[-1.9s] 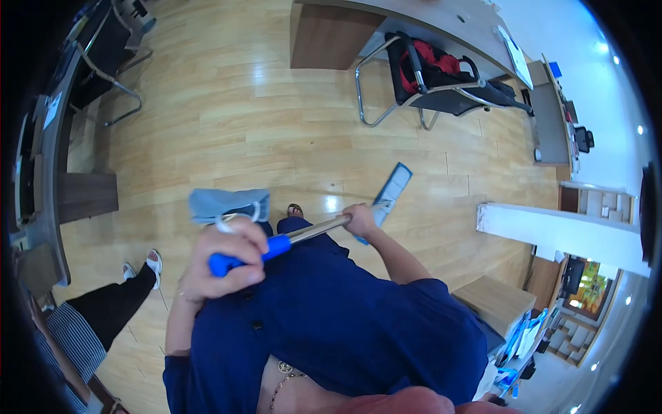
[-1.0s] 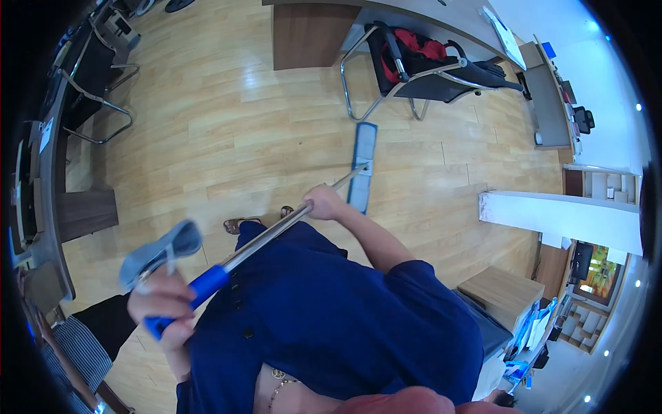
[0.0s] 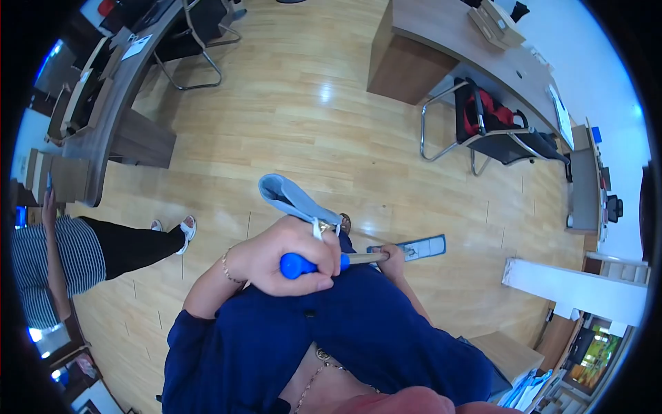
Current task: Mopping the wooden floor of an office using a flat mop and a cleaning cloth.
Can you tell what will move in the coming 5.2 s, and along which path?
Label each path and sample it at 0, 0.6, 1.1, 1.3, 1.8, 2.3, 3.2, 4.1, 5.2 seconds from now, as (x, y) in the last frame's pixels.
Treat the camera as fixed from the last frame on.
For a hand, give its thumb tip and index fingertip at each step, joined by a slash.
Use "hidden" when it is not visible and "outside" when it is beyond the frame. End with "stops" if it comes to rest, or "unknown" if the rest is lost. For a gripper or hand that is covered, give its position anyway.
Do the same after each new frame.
flat mop with blue grip: (410, 250) (316, 205) (295, 222) (334, 253) (373, 268) (359, 259) (367, 255) (214, 354) (162, 301)
light blue cloth face mask: (296, 201) (139, 317) (164, 391) (194, 397) (242, 369) (189, 335) (193, 337) outside (236, 217)
left hand: (332, 284)/(324, 281) (169, 389)/(168, 383) outside outside (326, 408)/(313, 392) (268, 374)/(262, 366) (271, 377)/(267, 369) outside (248, 242)/(242, 238)
right hand: (375, 249)/(383, 256) (284, 252)/(286, 249) (273, 273)/(275, 268) (311, 258)/(314, 253) (353, 242)/(359, 240) (333, 238)/(342, 236) (337, 233)/(345, 232) (239, 263)/(240, 254) outside

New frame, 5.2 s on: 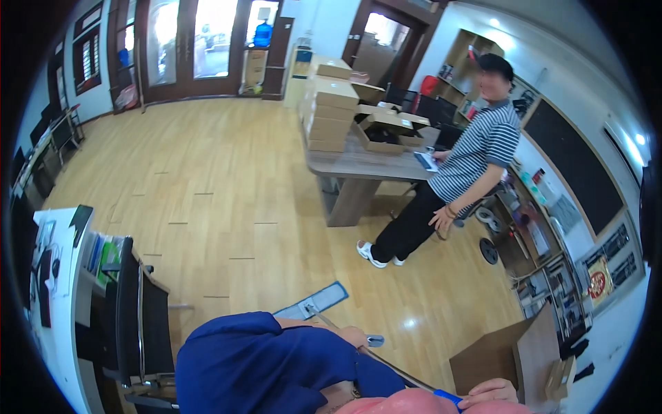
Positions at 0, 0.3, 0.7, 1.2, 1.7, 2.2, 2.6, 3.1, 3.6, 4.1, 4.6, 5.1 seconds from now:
flat mop with blue grip: (309, 306) (262, 293) (228, 274) (291, 240) (263, 228) (216, 229) (238, 171) (267, 161) (226, 152) (203, 174) (215, 167) (248, 180)
light blue cloth face mask: (374, 339) (342, 314) (274, 276) (336, 253) (309, 242) (247, 244) (286, 199) (336, 199) (273, 178) (230, 199) (246, 191) (292, 177)
left hand: (357, 355)/(356, 349) (331, 333)/(330, 330) (299, 300)/(291, 303) (352, 280)/(350, 279) (315, 260)/(311, 259) (267, 259)/(263, 261) (297, 218)/(293, 218) (331, 211)/(328, 208) (276, 189)/(274, 189) (238, 208)/(237, 212) (256, 207)/(252, 208) (288, 191)/(287, 189)
right hand: outside (469, 387)/(461, 379) (424, 339)/(409, 341) (474, 296)/(469, 293) (446, 240)/(433, 244) (359, 207)/(365, 217) (369, 152)/(376, 161) (364, 135)/(367, 142) (337, 126)/(334, 131) (311, 115)/(300, 119) (324, 100)/(310, 118) (346, 100)/(339, 99)

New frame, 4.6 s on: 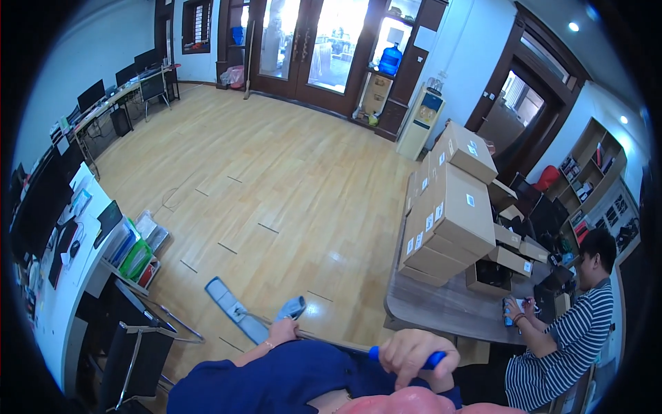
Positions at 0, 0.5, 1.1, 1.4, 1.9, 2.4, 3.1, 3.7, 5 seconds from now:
flat mop with blue grip: (238, 312) (296, 306) (296, 308) (294, 308) (291, 311) (294, 309) (296, 311) (294, 311) (309, 308)
light blue cloth face mask: (292, 308) (355, 328) (344, 310) (332, 304) (332, 307) (334, 307) (339, 316) stops
left hand: (296, 338)/(291, 335) (341, 345)/(341, 341) (335, 332)/(330, 328) (327, 337)/(323, 331) (324, 337)/(323, 330) (329, 339)/(326, 332) (328, 343)/(328, 337) stops
right hand: (445, 370)/(400, 384) outside outside outside unknown

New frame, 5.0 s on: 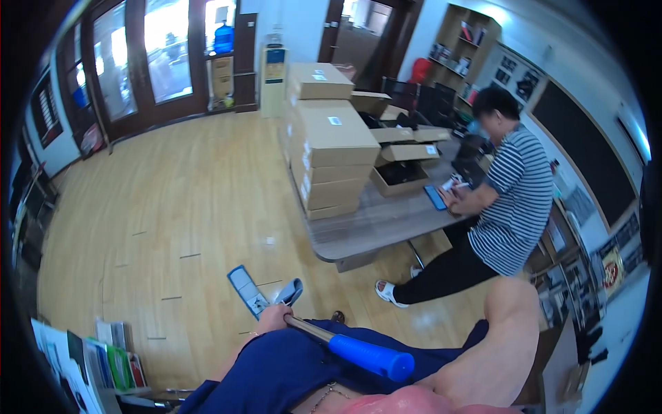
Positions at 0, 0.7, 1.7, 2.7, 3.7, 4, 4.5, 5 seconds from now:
flat mop with blue grip: (255, 299) (255, 305) (242, 311) (238, 309) (247, 219) (229, 223) (172, 247) (136, 285)
light blue cloth face mask: (289, 293) (287, 297) (288, 296) (288, 299) (310, 233) (297, 238) (244, 257) (188, 284)
left hand: (290, 322)/(289, 318) (290, 325)/(289, 322) (294, 324)/(294, 321) (301, 328)/(299, 325) (315, 258)/(314, 257) (299, 258)/(298, 257) (247, 273)/(246, 272) (199, 297)/(196, 298)
right hand: outside outside outside (413, 374)/(403, 369) (409, 278)/(386, 267) (335, 290)/(336, 274) (281, 268)/(276, 250) (220, 261)/(216, 254)

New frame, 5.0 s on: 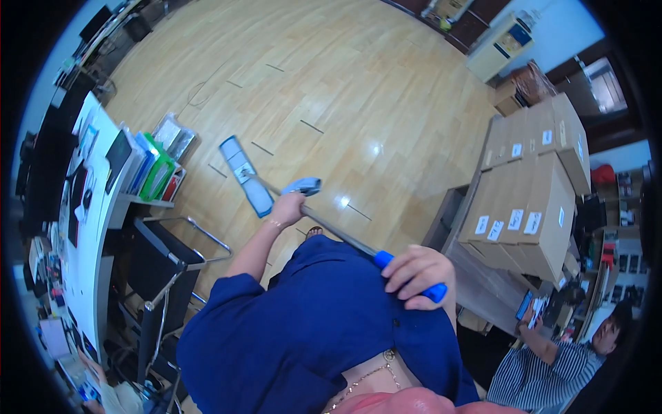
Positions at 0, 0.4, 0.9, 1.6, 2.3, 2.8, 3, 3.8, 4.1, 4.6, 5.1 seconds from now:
flat mop with blue grip: (245, 174) (265, 181) (374, 173) (415, 169) (287, 117) (224, 194) (243, 240) (260, 361) (253, 362) (273, 384) outside
light blue cloth face mask: (302, 187) (297, 184) (407, 221) (425, 252) (340, 164) (285, 211) (303, 245) (199, 407) (158, 411) outside outside
left hand: (304, 210)/(299, 207) (314, 217)/(305, 216) (400, 252)/(390, 245) (411, 259)/(412, 256) (334, 180)/(332, 179) (284, 229)/(280, 229) (298, 263)/(296, 262) outside/(198, 387) outside outside outside
right hand: (404, 308)/(406, 296) (400, 308)/(407, 306) (439, 401)/(450, 384) (419, 387)/(431, 377) (387, 286)/(395, 277) (334, 342)/(338, 344) (339, 397)/(345, 398) (232, 381)/(244, 379) (215, 341)/(219, 336) (219, 352)/(226, 352) (271, 413)/outside

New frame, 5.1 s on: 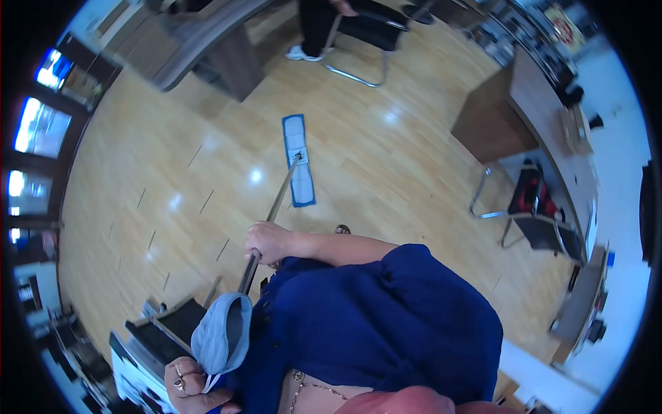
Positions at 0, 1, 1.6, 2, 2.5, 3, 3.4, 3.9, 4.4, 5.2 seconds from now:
flat mop with blue grip: (299, 159) (477, 249) (435, 321) (454, 316) (515, 250) (524, 170) (520, 143) (514, 180) (516, 245) (483, 310)
light blue cloth face mask: (221, 331) (410, 256) (401, 270) (450, 253) (517, 208) (523, 151) (514, 113) (474, 71) (508, 141) (528, 220)
left hand: (201, 373)/(195, 368) (346, 316)/(363, 291) (333, 284)/(356, 267) (413, 257)/(424, 253) (507, 216)/(510, 213) (510, 161)/(515, 158) (498, 117)/(502, 114) (463, 53)/(458, 46) (498, 134)/(493, 131) (516, 213)/(515, 212)
right hand: (251, 259)/(260, 253) (384, 234)/(388, 237) (374, 265)/(372, 273) (398, 264)/(396, 274) (444, 217)/(444, 227) (459, 151)/(461, 160) (463, 129)/(465, 138) (440, 137)/(440, 140) (459, 199)/(459, 201) (445, 267)/(443, 271)

